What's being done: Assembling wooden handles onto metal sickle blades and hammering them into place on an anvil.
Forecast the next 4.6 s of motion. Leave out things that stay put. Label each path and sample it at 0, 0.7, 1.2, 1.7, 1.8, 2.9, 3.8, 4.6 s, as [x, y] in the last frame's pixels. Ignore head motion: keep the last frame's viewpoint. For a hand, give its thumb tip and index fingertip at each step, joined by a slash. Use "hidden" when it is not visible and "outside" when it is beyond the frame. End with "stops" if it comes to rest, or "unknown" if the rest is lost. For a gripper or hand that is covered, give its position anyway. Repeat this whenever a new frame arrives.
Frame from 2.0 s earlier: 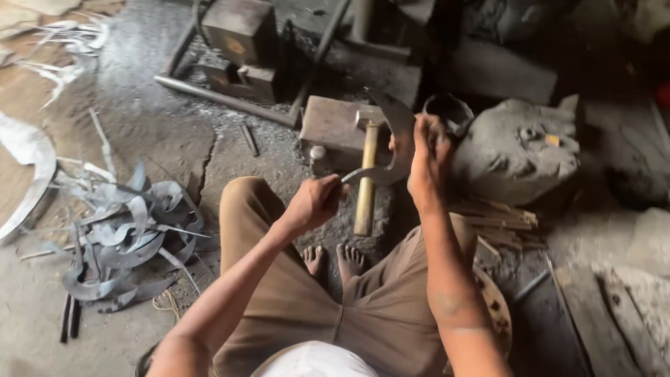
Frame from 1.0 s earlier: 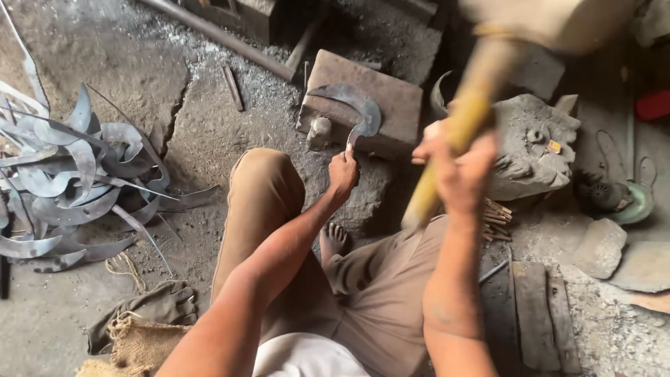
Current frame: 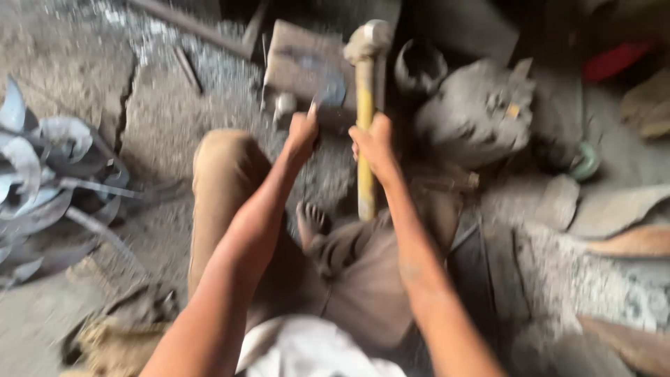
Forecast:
curved metal sickle blade: [332, 84] [326, 79] [333, 97] [330, 88] [352, 96] [355, 100] [337, 88] [337, 72]
yellow-handled hammer: [365, 105] [391, 98] [369, 93] [352, 92] [401, 68] [385, 78] [368, 123] [379, 128]
left hand: [314, 110]/[312, 126] [309, 111]/[306, 125] [319, 125]/[323, 140] [324, 123]/[329, 138] [331, 124]/[334, 149] [335, 128]/[336, 150] [318, 111]/[325, 128] [297, 94]/[293, 84]
right hand: [351, 135]/[363, 130] [365, 127]/[377, 125] [351, 121]/[367, 118] [338, 117]/[345, 116] [366, 104]/[372, 103] [364, 101]/[380, 104] [359, 148]/[366, 144] [349, 129]/[348, 137]

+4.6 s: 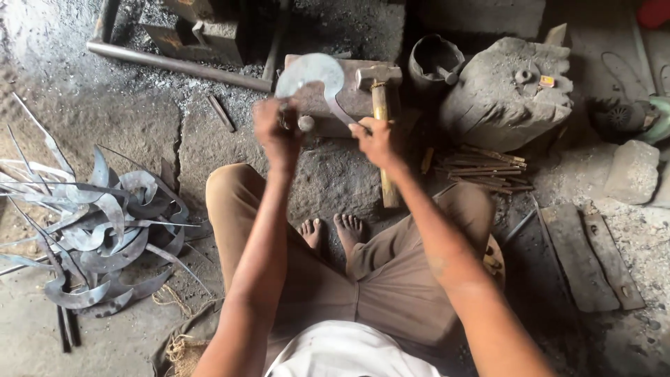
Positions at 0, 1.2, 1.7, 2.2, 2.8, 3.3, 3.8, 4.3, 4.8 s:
curved metal sickle blade: [329, 73] [311, 131] [319, 119] [322, 125] [318, 128] [324, 131] [312, 121] [315, 122] [308, 114]
yellow-handled hammer: [382, 117] [383, 120] [365, 110] outside [433, 55] [377, 86] [380, 105] [444, 70] [393, 130]
left hand: [294, 101]/[289, 93] [316, 135]/[324, 139] [316, 140]/[319, 137] [294, 137]/[297, 133] [310, 120]/[312, 115] [322, 138]/[324, 134] [319, 127]/[324, 126] [321, 134]/[313, 141] [312, 134]/[313, 130]
right hand: [352, 124]/[354, 132] [369, 130]/[373, 135] [357, 138]/[366, 137] [365, 114]/[371, 114] [376, 112]/[386, 110] [356, 130]/[364, 129] [375, 128]/[385, 123] [427, 94]/[448, 78] [384, 145]/[396, 143]

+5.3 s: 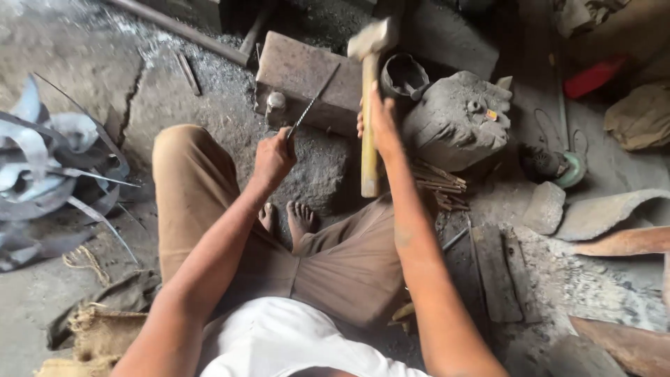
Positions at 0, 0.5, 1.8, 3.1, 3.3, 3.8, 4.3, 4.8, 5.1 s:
curved metal sickle blade: [296, 124] [299, 117] [276, 148] [193, 128] [197, 129] [203, 123] [196, 136] [300, 208] [318, 228]
yellow-handled hammer: [370, 96] [350, 102] [385, 127] stops
wooden sickle handle: hidden hidden hidden hidden hidden [384, 232] [436, 257] [487, 244] [483, 231]
left hand: [292, 131]/[289, 130] [289, 135]/[287, 142] [246, 130]/[279, 146] [172, 126]/[196, 133] [185, 127]/[199, 141] [203, 119]/[211, 125] [179, 131]/[198, 146] [277, 208]/[277, 201] [306, 224]/[301, 244]
right hand: [375, 83]/[367, 107] [345, 93]/[348, 107] [436, 130]/[432, 129] [350, 237]/[351, 223] [345, 240]/[349, 221] [377, 239]/[378, 235] [453, 265]/[459, 259] [522, 236]/[515, 226] [525, 219]/[512, 222]

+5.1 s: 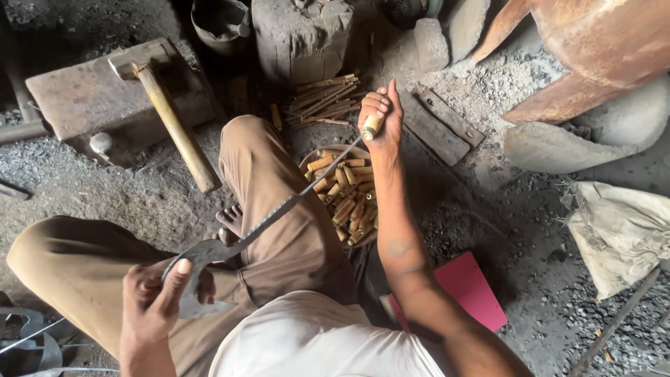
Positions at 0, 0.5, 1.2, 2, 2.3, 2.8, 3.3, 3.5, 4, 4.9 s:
curved metal sickle blade: [204, 253] [205, 246] [238, 223] outside hidden hidden hidden hidden hidden [173, 195]
yellow-handled hammer: [165, 110] [165, 110] [165, 110] [165, 110] [143, 119] [126, 122] [73, 100] [78, 116] [133, 143] [294, 166]
wooden sickle handle: [374, 119] [365, 115] [276, 118] outside outside outside [10, 124] [7, 126] [17, 132] [132, 138]
left hand: [185, 262]/[204, 276] [194, 252]/[212, 265] [236, 240]/[247, 245] [103, 112]/[63, 84] [104, 85]/[97, 111] [129, 100]/[127, 117] [143, 104]/[137, 117] [140, 103]/[137, 115] [144, 106]/[142, 119] [159, 104]/[168, 111]
right hand: [397, 81]/[387, 93] [393, 77]/[383, 90] [309, 51]/[306, 76] [120, 133]/[123, 127] [170, 124]/[178, 99] [145, 109]/[158, 117] [110, 91]/[116, 66] [120, 126]/[125, 101] [159, 148]/[164, 132] [269, 179]/[276, 169]

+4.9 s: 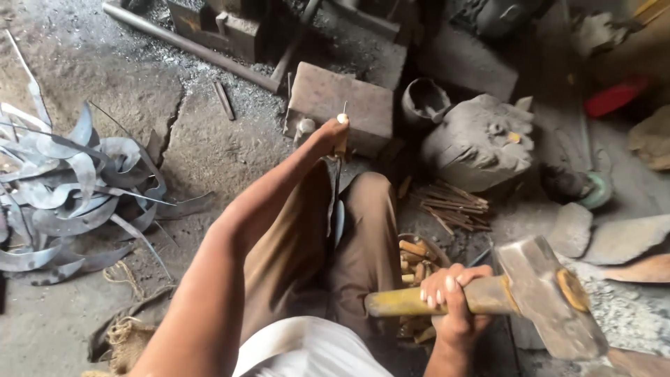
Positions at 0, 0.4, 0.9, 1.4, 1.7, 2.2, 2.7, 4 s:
curved metal sickle blade: [337, 204] [331, 194] [331, 194] [331, 194] [331, 194] [331, 194] [331, 194] [318, 190]
yellow-handled hammer: [490, 295] [482, 282] [459, 285] [465, 258] [484, 230] [561, 272] [563, 180] [400, 112]
short metal chisel: [224, 101] [224, 101] [256, 72] [284, 47] [358, 88] [358, 97] [363, 102] [243, 93]
left hand: [350, 121]/[348, 128] [298, 120]/[289, 122] [241, 99]/[222, 86] [296, 55]/[291, 48] [359, 98]/[360, 88] [361, 106]/[355, 100] [363, 109]/[359, 101] [350, 138]/[338, 136]
right hand: [449, 279]/[464, 278] [446, 270]/[460, 267] [451, 281]/[466, 274] [416, 261]/[427, 252] [432, 236]/[437, 232] [530, 240]/[545, 244] [558, 157]/[538, 176] [402, 116]/[389, 131]

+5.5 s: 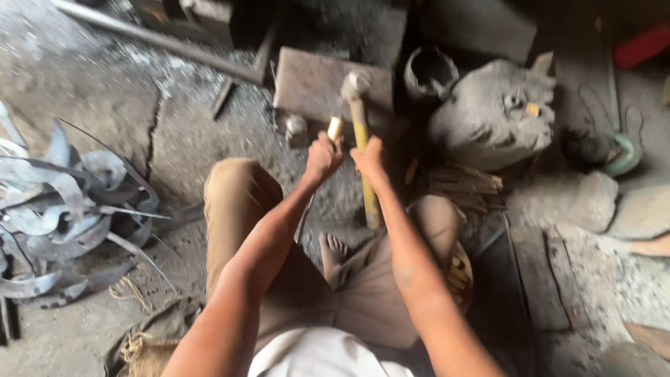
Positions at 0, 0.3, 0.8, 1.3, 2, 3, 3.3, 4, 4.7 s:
curved metal sickle blade: [304, 218] [287, 202] [250, 166] [240, 167] hidden [291, 218] [293, 219] [296, 225] [291, 177]
yellow-handled hammer: [362, 136] [369, 143] [434, 113] [395, 117] [443, 121] [400, 101] [354, 121] [355, 136] [372, 155]
wooden sickle handle: [334, 131] [316, 116] [333, 139] [320, 131] [322, 146] [330, 125] [327, 126] [330, 125] [235, 64]
left hand: [340, 138]/[327, 140] [336, 113]/[326, 130] [343, 140]/[341, 139] [329, 138]/[323, 136] [335, 151]/[322, 144] [324, 128]/[330, 150] [321, 126]/[329, 148] [323, 125]/[334, 148] [258, 69]/[259, 75]
right hand: [354, 145]/[362, 144] [355, 153]/[363, 155] [402, 129]/[404, 129] [368, 141]/[374, 129] [408, 124]/[423, 104] [392, 87]/[391, 95] [348, 110]/[352, 122] [339, 135]/[348, 145] [357, 141]/[363, 148]

